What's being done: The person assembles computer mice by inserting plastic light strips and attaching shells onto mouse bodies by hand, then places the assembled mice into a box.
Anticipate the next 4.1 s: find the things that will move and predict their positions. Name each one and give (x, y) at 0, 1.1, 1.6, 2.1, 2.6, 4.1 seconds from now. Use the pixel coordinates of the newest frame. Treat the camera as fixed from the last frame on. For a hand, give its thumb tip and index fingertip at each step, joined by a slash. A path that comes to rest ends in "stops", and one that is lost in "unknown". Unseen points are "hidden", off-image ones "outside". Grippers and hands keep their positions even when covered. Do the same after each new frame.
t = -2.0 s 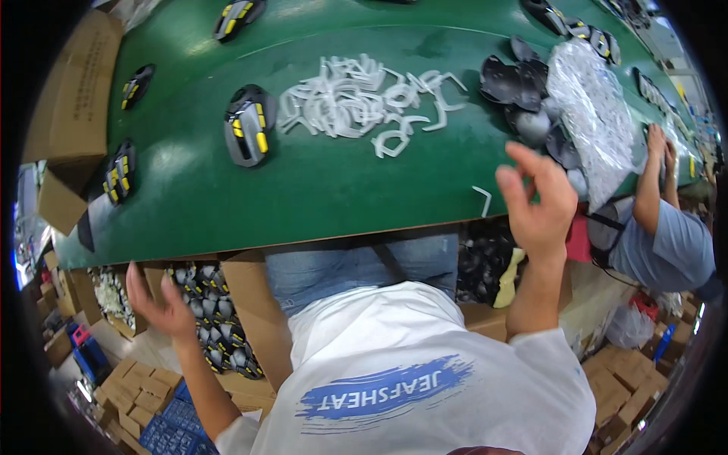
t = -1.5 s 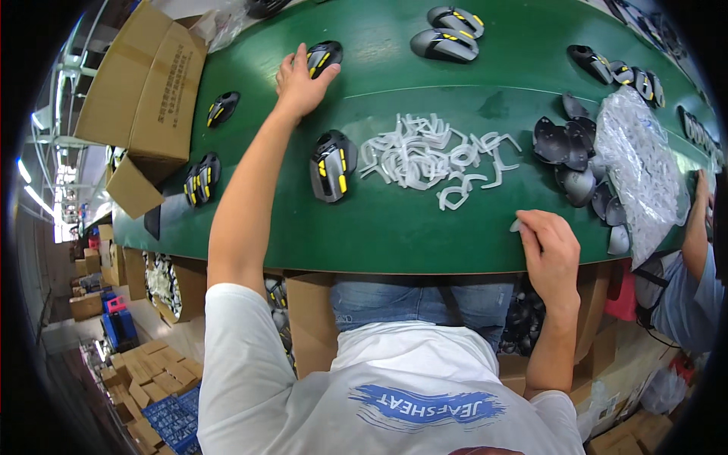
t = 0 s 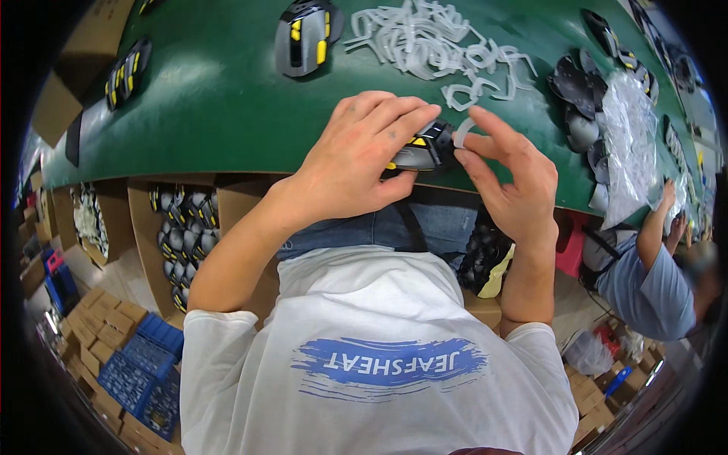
translucent plastic light strip: (462, 132) (442, 132) (451, 137) (444, 132) (448, 131) (451, 149)
left hand: (394, 169)/(437, 111) (400, 167)/(441, 111) (403, 166)/(456, 124) (402, 165)/(453, 88) (404, 169)/(454, 90) (403, 168)/(443, 77)
right hand: (458, 157)/(469, 129) (450, 158)/(447, 145) (454, 165)/(452, 153) (452, 159)/(449, 139) (455, 151)/(458, 142) (457, 172)/(462, 167)

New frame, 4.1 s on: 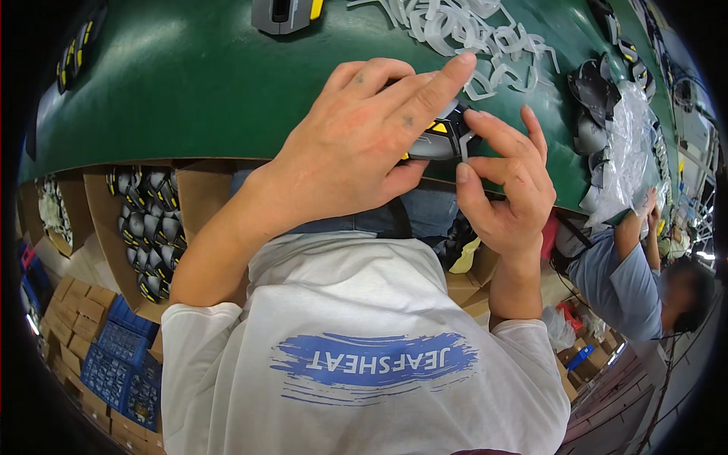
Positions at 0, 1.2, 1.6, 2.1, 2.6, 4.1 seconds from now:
grey and yellow computer mouse: (425, 133) (422, 123) (410, 119) (424, 112) (402, 102) (435, 103)
translucent plastic light strip: (464, 141) (453, 122) hidden hidden hidden hidden
left hand: (401, 153)/(477, 60) (402, 147)/(473, 65) (397, 145)/(464, 63) (328, 40)/outside unknown
right hand: (464, 165)/(473, 163) (479, 169)/(462, 133) (430, 166)/(456, 106) (438, 148)/(460, 103) (415, 147)/(437, 100) (590, 127)/(590, 121)

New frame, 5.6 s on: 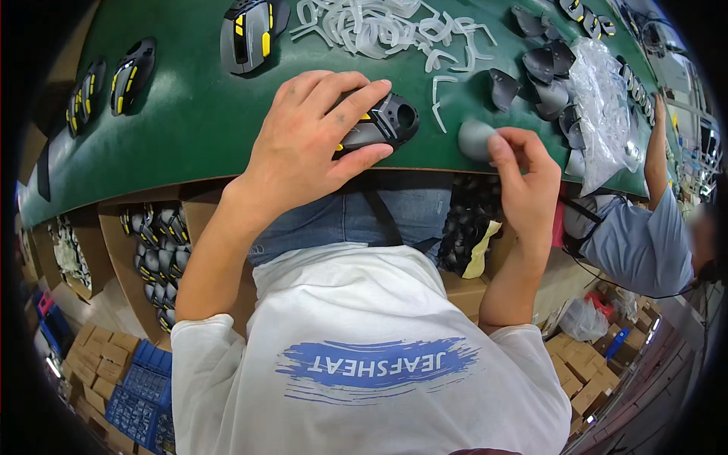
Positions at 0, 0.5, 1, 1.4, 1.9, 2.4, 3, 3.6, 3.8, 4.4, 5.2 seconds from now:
grey and yellow computer mouse: (366, 122) (369, 120) (368, 122) (370, 126) (372, 125) (374, 127) (372, 121) (379, 121) (370, 120) (375, 116) (352, 140)
dark grey mouse shell: (477, 140) (493, 144) (486, 143) (466, 150) (448, 123) (420, 119) (416, 117) (415, 118) (414, 118) (420, 114) (397, 134)
left hand: (375, 147)/(384, 86) (371, 145)/(384, 84) (371, 147)/(385, 85) (354, 159)/(368, 82) (352, 157)/(374, 87) (346, 159)/(377, 88) (364, 144)/(386, 81) (372, 143)/(385, 83) (363, 143)/(376, 79) (365, 137)/(368, 62) (346, 169)/(336, 88)
right hand: (488, 139)/(495, 133) (489, 165)/(498, 125) (486, 155)/(510, 124) (454, 163)/(458, 130) (435, 150)/(436, 102) (407, 154)/(397, 106) (529, 32)/(531, 1) (360, 35)/(359, 17) outside unknown

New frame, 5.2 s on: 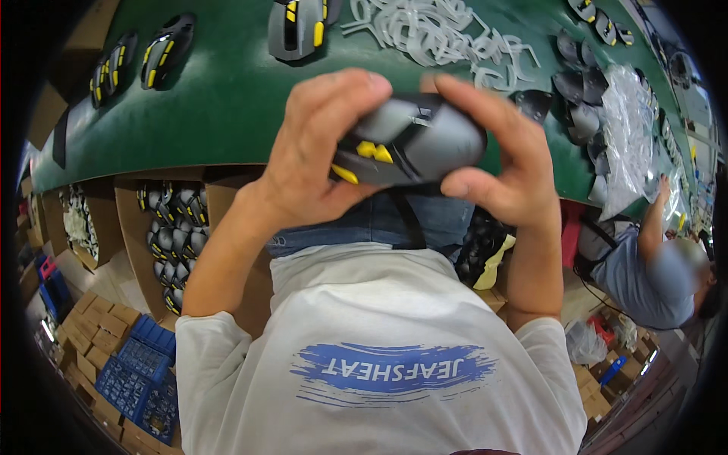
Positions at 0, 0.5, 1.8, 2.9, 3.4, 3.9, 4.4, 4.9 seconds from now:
grey and yellow computer mouse: (404, 141) (407, 166) (218, 313) hidden hidden hidden (224, 317) (224, 317)
dark grey mouse shell: (449, 141) (447, 158) (226, 308) hidden hidden hidden (228, 315) (228, 315)
grey and yellow computer mouse: hidden hidden hidden outside outside outside (110, 40) (177, 216)
left hand: (388, 168)/(396, 87) (408, 191)/(397, 120) (236, 315)/(210, 306) outside outside outside outside/(123, 1) (184, 225)/(160, 217)
right hand: (438, 174)/(442, 85) (448, 169)/(424, 118) (557, 92)/(570, 71) (554, 121)/(560, 108) (555, 127)/(560, 113) (559, 120)/(564, 106) (566, 109)/(568, 96) (567, 101)/(567, 87)

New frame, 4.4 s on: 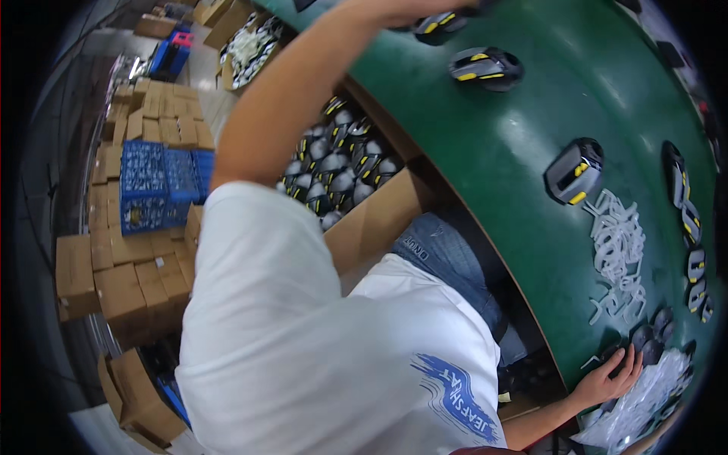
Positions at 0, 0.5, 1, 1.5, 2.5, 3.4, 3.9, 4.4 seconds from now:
grey and yellow computer mouse: (455, 6) (344, 152) (343, 113) (334, 118) hidden hidden hidden hidden
grey and yellow computer mouse: (677, 173) (677, 173) (677, 173) (677, 173) (677, 173) (613, 279) (546, 281) (547, 284)
translucent plastic light strip: (590, 361) (590, 361) (590, 361) (590, 361) (590, 361) (590, 361) (556, 306) (565, 300)
left hand: outside (342, 163)/(331, 137) (349, 121)/(335, 97) (341, 127)/(327, 95) (511, 83)/(531, 59) (576, 238)/(649, 253) (512, 277)/(575, 261) (512, 278)/(571, 270)
right hand: (624, 349)/(633, 342) (630, 345)/(638, 336) (628, 344)/(637, 335) (626, 345)/(635, 335) (617, 346)/(626, 339) (578, 358)/(582, 366) (547, 320)/(555, 323) (550, 312)/(571, 294)

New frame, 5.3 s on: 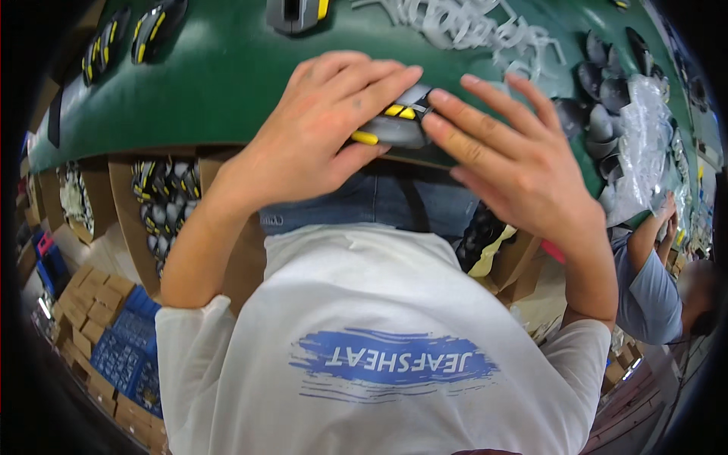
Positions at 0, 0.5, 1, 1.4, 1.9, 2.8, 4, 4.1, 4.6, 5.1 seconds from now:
dark grey mouse shell: (570, 116) (542, 156) (503, 205) (478, 178) (456, 110) (471, 122) (449, 115) (454, 116) (453, 113) (441, 168)
grey and yellow computer mouse: (396, 117) (392, 121) (396, 107) (396, 107) (404, 116) (410, 120) (400, 121) (405, 122) (402, 118) (349, 189)
left hand: (361, 146)/(414, 76) (355, 148)/(403, 73) (463, 235)/(479, 178) (429, 197)/(448, 174) (387, 148)/(417, 64) (384, 158)/(432, 81) (397, 137)/(424, 54) (401, 139)/(432, 56) (400, 139)/(416, 61) (378, 215)/(374, 115)
right hand: (466, 169)/(426, 122) (510, 128)/(520, 100) (545, 235)/(536, 170) (439, 208)/(472, 125) (443, 142)/(442, 86) (460, 145)/(453, 93) unknown

